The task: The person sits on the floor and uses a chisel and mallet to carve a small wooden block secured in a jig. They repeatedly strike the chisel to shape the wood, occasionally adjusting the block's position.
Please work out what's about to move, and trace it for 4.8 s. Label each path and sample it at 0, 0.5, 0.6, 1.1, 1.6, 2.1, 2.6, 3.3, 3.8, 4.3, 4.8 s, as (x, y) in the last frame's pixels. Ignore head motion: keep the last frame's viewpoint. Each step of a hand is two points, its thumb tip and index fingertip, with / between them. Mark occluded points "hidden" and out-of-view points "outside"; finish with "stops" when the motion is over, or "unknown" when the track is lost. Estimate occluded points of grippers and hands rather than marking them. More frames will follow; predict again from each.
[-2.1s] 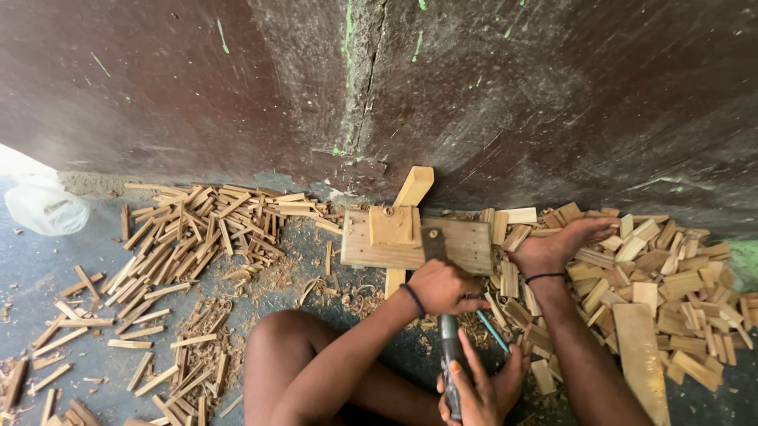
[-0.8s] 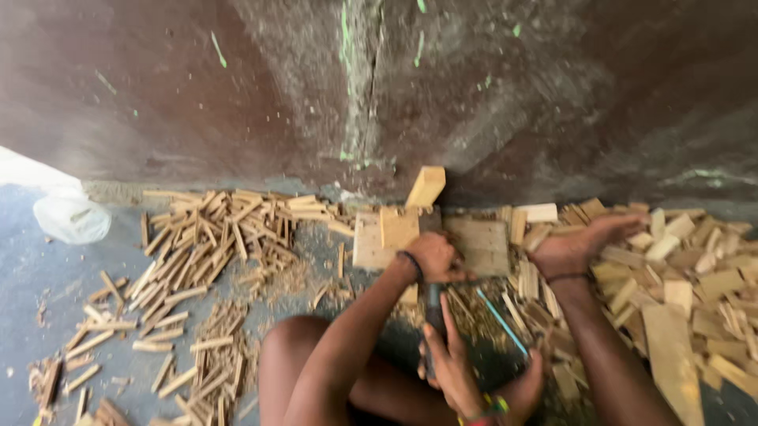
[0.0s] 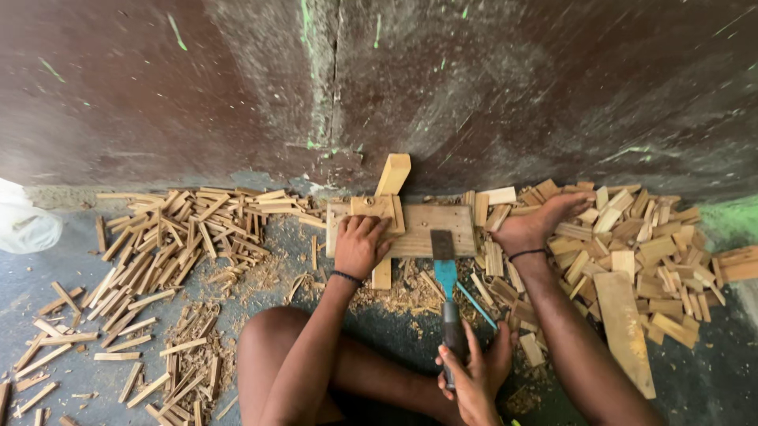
teal chisel with dark handle: (449, 302) (444, 300) (444, 303) (449, 310) (439, 306) (420, 308) (415, 301) (411, 274) (433, 302) (424, 301) (422, 308)
left hand: (393, 239)/(389, 218) (394, 233)/(385, 220) (392, 233)/(383, 222) (389, 230)/(379, 222) (402, 233)/(382, 207) (459, 299)/(441, 292) (446, 282)/(437, 275) (445, 253)/(430, 248) (467, 289)/(450, 281) (458, 285)/(442, 282) (453, 287)/(439, 285)
right hand: (589, 193)/(583, 207) (590, 203)/(582, 208) (587, 195)/(586, 204) (554, 181)/(586, 201) (545, 191)/(595, 205) (483, 196)/(588, 195) (511, 179)/(588, 197) (544, 181)/(614, 194) (528, 180)/(586, 204) (491, 188)/(589, 193) (556, 191)/(593, 208)

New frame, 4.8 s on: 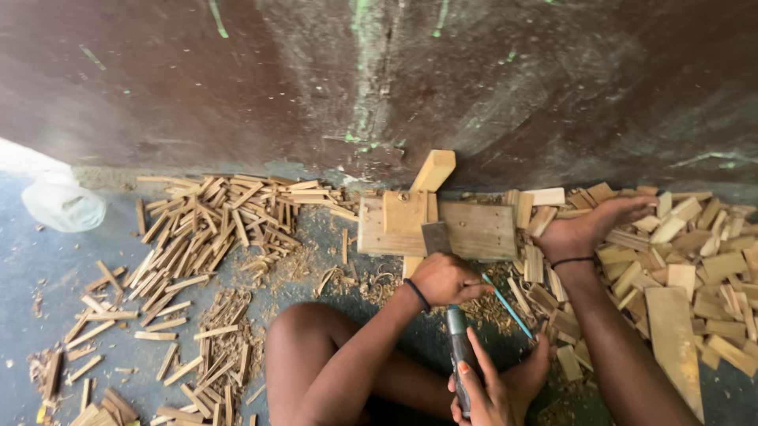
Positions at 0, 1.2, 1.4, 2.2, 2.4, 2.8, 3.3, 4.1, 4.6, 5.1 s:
teal chisel with dark handle: (452, 308) (473, 304) (457, 305) (453, 288) (453, 289) (445, 273) (492, 292) (498, 309) (492, 312) (477, 310)
left hand: (488, 289)/(472, 286) (516, 299)/(500, 289) (499, 292)/(477, 288) (490, 271)/(467, 269) (489, 271)/(460, 269) (470, 248)/(464, 240) (446, 256)/(436, 246) (432, 231)/(429, 213) (428, 226)/(419, 214) (475, 267)/(460, 226)
right hand: (614, 191)/(653, 210) (553, 186)/(660, 200) (561, 191)/(664, 204) (637, 180)/(647, 199) (627, 178)/(649, 196) (670, 211)/(653, 213) (662, 207)/(639, 218) (657, 208)/(642, 211) (660, 208)/(649, 211) (647, 197)/(650, 209)

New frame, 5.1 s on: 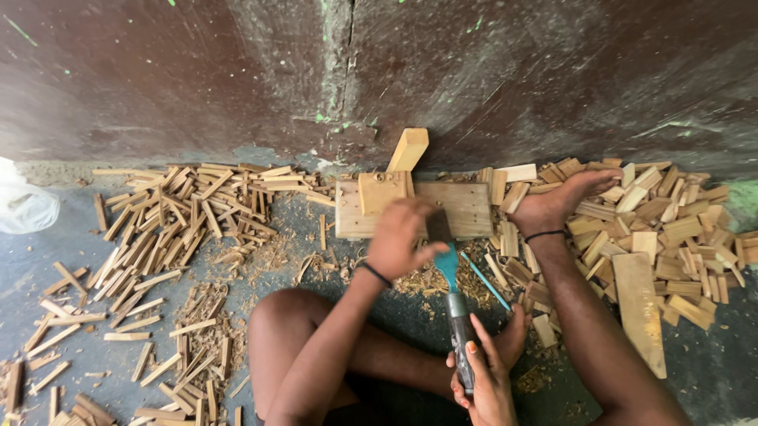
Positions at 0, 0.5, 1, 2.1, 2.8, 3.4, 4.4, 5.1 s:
teal chisel with dark handle: (454, 292) (434, 298) (433, 290) (426, 270) (448, 263) (491, 299) (450, 298) (424, 294)
left hand: (449, 248)/(432, 210) (468, 287)/(457, 278) (465, 275)/(458, 269) (460, 258)/(446, 251) (438, 247)/(431, 235) (398, 218)/(397, 204) (447, 262)/(431, 216) (462, 287)/(449, 266)
right hand: (604, 171)/(608, 183) (511, 169)/(609, 180) (590, 156)/(605, 179) (624, 177)/(599, 178) (592, 158)/(607, 184) (616, 181)/(610, 188) (536, 164)/(612, 184) (555, 167)/(611, 178)

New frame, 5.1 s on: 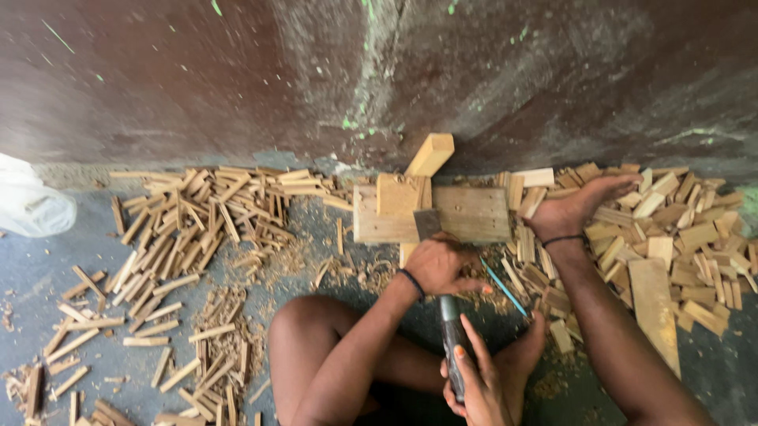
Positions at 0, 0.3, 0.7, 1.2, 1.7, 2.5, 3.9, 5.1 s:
teal chisel with dark handle: (445, 296) (445, 292) (441, 261) (458, 275) (449, 296) (442, 278) (496, 280) (472, 273)
left hand: (488, 290)/(472, 268) (484, 285)/(462, 269) (481, 257)/(466, 240) (501, 267)/(484, 253) (485, 292)/(473, 272) (471, 276)/(456, 262) (422, 207)/(414, 202) outside
right hand: (584, 169)/(638, 180) (575, 162)/(633, 176) (599, 178)/(676, 178) (545, 171)/(639, 186) (641, 174)/(636, 181) (642, 178)/(632, 179) (678, 183)/(645, 191) (626, 195)/(627, 196)

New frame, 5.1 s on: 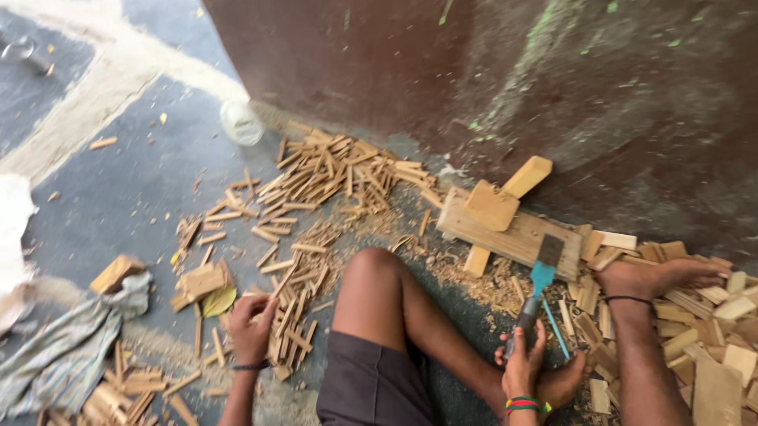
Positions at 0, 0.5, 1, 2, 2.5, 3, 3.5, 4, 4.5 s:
teal chisel with dark handle: (535, 295) (544, 295) (545, 286) (545, 281) (548, 282) (545, 284) stops
right hand: (719, 264)/(724, 279) (744, 268)/(740, 283) (745, 254)/(744, 270) (752, 257)/(732, 273) (731, 240)/(740, 274) (714, 239)/(737, 274) (723, 248)/(731, 281) (748, 262)/(731, 273) (714, 249)/(741, 280)

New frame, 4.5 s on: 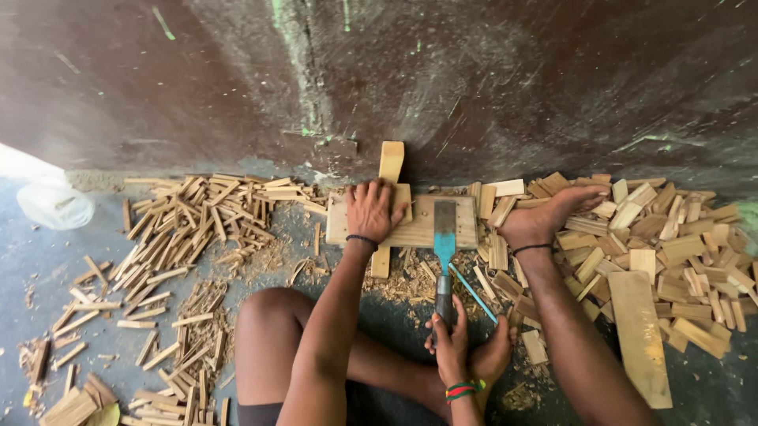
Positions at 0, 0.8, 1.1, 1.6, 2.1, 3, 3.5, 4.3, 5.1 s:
thin wooden strip: hidden hidden hidden hidden (142, 259) (392, 217) (386, 215) (392, 194) (385, 205)
left hand: (407, 206)/(389, 187) (235, 290)/(226, 282) (166, 295)/(159, 291) (178, 255)/(172, 252) (156, 258)/(152, 250) (385, 211)/(394, 208) (379, 207)/(385, 203) (396, 194)/(382, 201) (388, 235)/(375, 203)
right hand: (572, 182)/(610, 197) (424, 313)/(430, 316) (418, 308)/(424, 309) (424, 308)/(432, 306) (419, 306)/(426, 308) (422, 310)/(428, 311) stops

